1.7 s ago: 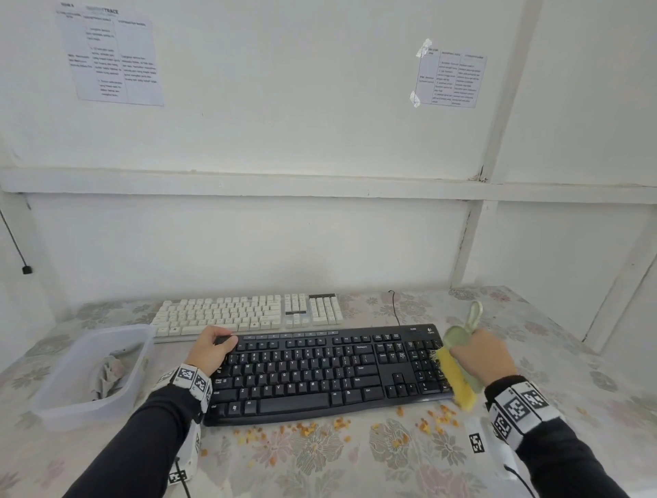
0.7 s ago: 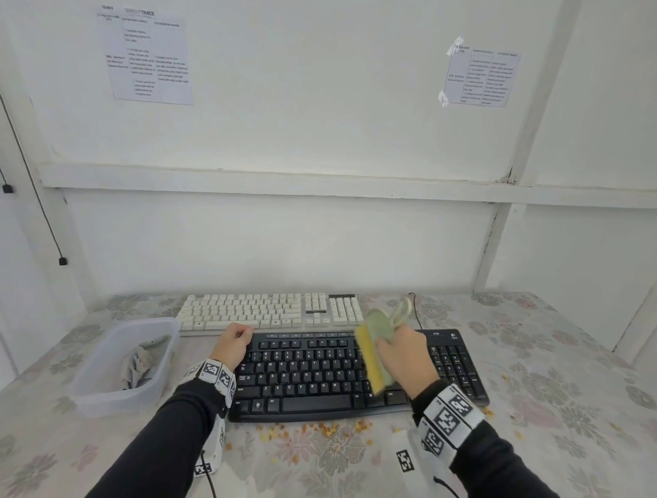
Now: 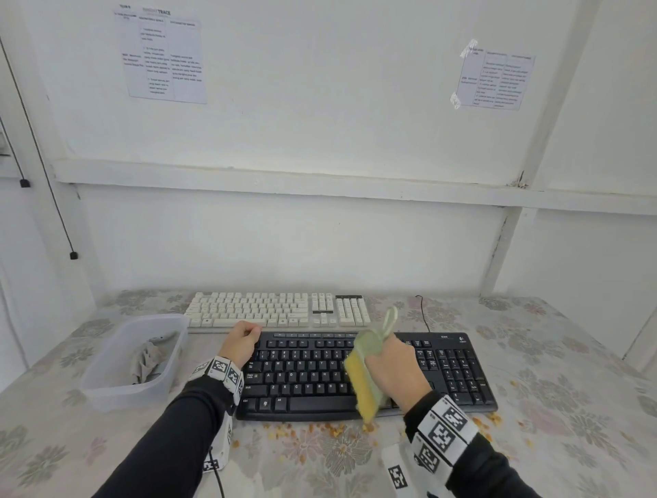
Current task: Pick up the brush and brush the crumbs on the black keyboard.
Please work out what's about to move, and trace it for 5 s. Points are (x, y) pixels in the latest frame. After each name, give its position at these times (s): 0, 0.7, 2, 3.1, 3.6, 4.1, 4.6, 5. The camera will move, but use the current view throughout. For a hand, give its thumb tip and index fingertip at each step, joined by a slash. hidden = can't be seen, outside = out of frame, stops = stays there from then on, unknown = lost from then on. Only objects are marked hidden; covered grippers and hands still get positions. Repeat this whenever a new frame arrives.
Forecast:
green brush with yellow bristles: (369, 370) (333, 381) (280, 387) (386, 382) (471, 378) (464, 382) (480, 336) (491, 364)
left hand: (256, 328)/(258, 330) (257, 329)/(260, 331) (247, 339)/(260, 336) (246, 338)/(262, 334) (246, 339)/(262, 335) (246, 338)/(262, 336) (247, 341)/(263, 339) (246, 348)/(265, 345)
right hand: (371, 341)/(370, 344) (335, 357)/(333, 362) (281, 378)/(276, 373) (390, 387)/(389, 383) (485, 379)/(476, 370) (475, 382)/(478, 368) (481, 328)/(490, 336) (492, 344)/(499, 353)

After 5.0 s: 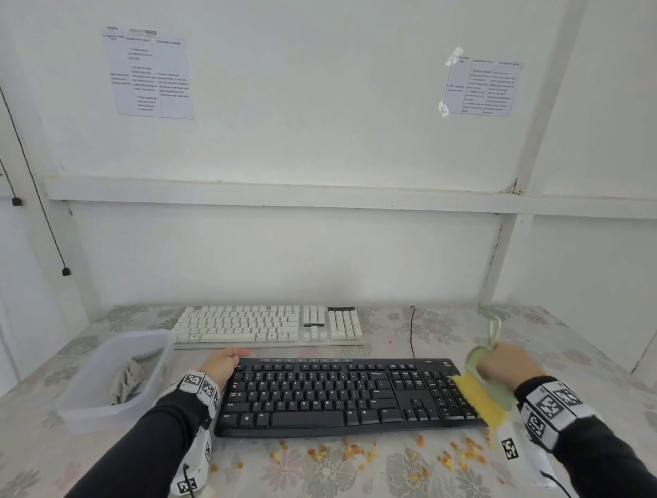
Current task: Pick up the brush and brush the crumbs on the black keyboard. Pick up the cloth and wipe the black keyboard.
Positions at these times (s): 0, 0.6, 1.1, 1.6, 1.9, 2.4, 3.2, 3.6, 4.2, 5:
green brush with yellow bristles: (483, 380) (432, 366) (427, 367) (418, 383) (356, 342) (171, 330) (137, 338) (139, 372) stops
grey cloth: (130, 379) (130, 379) (130, 379) (130, 379) (130, 379) (130, 379) (122, 384) (118, 387) (135, 380) (165, 353)
black keyboard: (347, 394) (346, 397) (350, 395) (349, 395) (362, 395) stops
left hand: (233, 365)/(252, 361) (249, 379)/(240, 360) (264, 392)/(249, 363) (247, 445)/(234, 367) (224, 400)/(215, 357) (60, 423)/(71, 363) (82, 430)/(105, 371) (93, 424)/(115, 380) (87, 430)/(115, 383) (98, 429)/(109, 389)
right hand: (484, 358)/(490, 369) (434, 344)/(439, 362) (429, 350)/(435, 367) (413, 355)/(418, 376) (350, 319)/(354, 337) (134, 324)/(152, 313) (85, 354)/(104, 338) (108, 345)/(109, 358) (126, 363)/(129, 377) (167, 328)/(177, 323)

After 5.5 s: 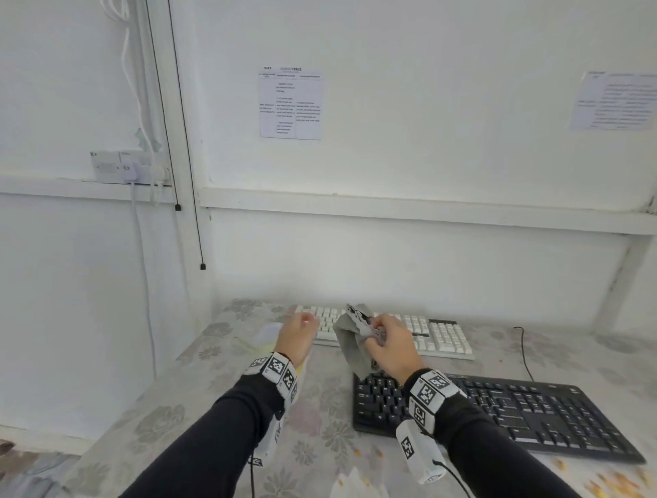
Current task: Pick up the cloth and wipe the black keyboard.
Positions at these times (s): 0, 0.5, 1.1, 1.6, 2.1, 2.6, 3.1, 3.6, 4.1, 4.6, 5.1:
grey cloth: (354, 338) (422, 356) (444, 359) (450, 370) (437, 368) (410, 353) (422, 358) (414, 384) (413, 382) (402, 350) (402, 354)
black keyboard: (488, 413) (488, 413) (488, 413) (488, 413) (488, 413) (488, 413) (488, 413) (477, 415) (473, 411) (475, 407) (476, 405)
left hand: (317, 316)/(318, 314) (405, 333)/(413, 342) (437, 342)/(437, 329) (431, 339)/(447, 341) (444, 365)/(430, 364) (414, 351)/(425, 355) (396, 328)/(387, 342) (358, 357)/(357, 359) (362, 350)/(365, 363) (354, 348)/(368, 360) (353, 347)/(371, 348)
right hand: (367, 336)/(370, 332) (422, 346)/(446, 312) (463, 368)/(472, 347) (475, 370)/(485, 369) (450, 367)/(455, 341) (423, 339)/(420, 350) (422, 355)/(427, 333) (412, 406)/(419, 376) (421, 395)/(417, 362) (405, 362)/(400, 334) (415, 358)/(398, 342)

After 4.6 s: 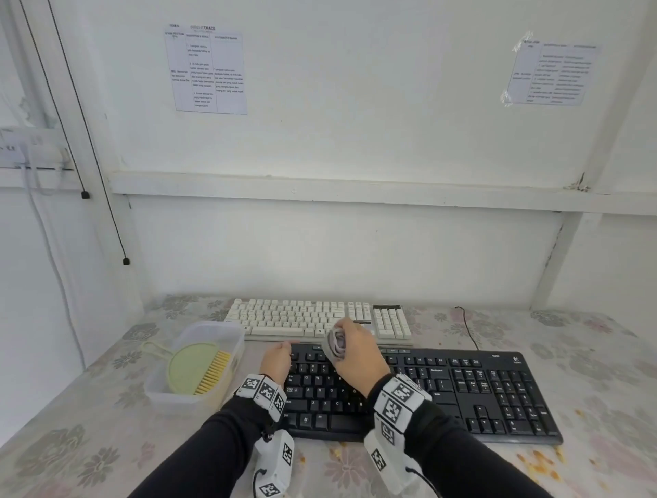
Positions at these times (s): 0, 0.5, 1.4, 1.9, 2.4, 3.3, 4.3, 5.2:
grey cloth: (335, 343) (335, 347) (320, 345) (421, 342) (339, 340) (364, 344) (533, 358) (428, 359)
left hand: (286, 343)/(301, 355) (285, 343)/(303, 342) (284, 343)/(301, 341) (283, 342)/(301, 339) (290, 335)/(303, 337) (288, 340)/(301, 341) stops
right hand: (333, 357)/(328, 328) (343, 352)/(327, 336) (324, 353)/(315, 334) (416, 345)/(415, 336) (349, 349)/(332, 325) (371, 351)/(354, 333) (541, 366)/(529, 355) (433, 357)/(420, 357)

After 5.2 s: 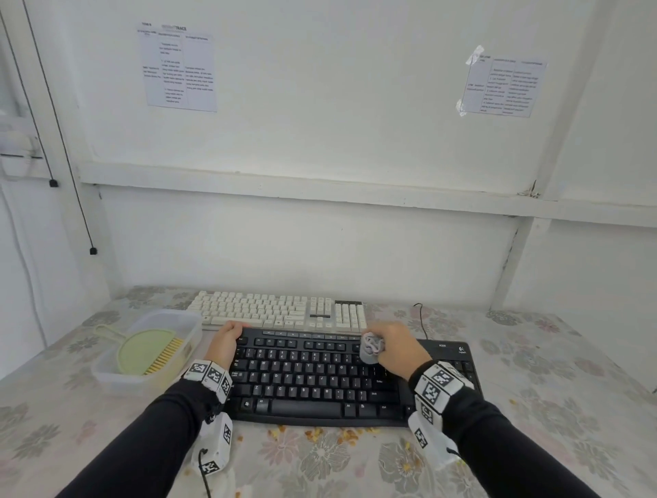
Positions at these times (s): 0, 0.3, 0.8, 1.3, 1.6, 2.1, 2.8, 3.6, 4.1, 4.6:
grey cloth: (371, 347) (413, 345) (336, 322) (251, 338) (252, 331) (284, 340) (257, 333) (323, 340) (386, 343) (434, 343)
right hand: (376, 346)/(364, 346) (425, 342)/(415, 349) (327, 331)/(326, 317) (258, 343)/(249, 326) (258, 337)/(254, 326) (288, 340)/(279, 334) (260, 338)/(252, 321) (328, 337)/(320, 336) (394, 342)/(381, 342) (442, 347)/(429, 343)

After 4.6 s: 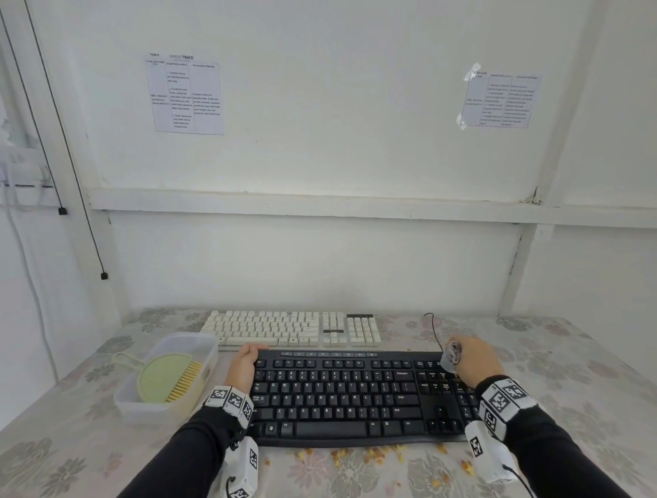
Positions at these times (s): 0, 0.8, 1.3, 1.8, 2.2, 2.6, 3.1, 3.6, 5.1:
grey cloth: (452, 355) (269, 371) (280, 368) (302, 372) (352, 369) (286, 376) (368, 373) (377, 365) (478, 377)
black keyboard: (368, 396) (381, 396) (381, 395) (379, 396) (378, 395) (379, 396) (377, 396) stops
right hand: (460, 358)/(447, 355) (273, 372)/(262, 360) (287, 372)/(273, 360) (308, 373)/(296, 371) (358, 369)/(345, 369) (294, 375)/(276, 364) (374, 372)/(364, 380) (375, 370)/(366, 367) (490, 379)/(470, 377)

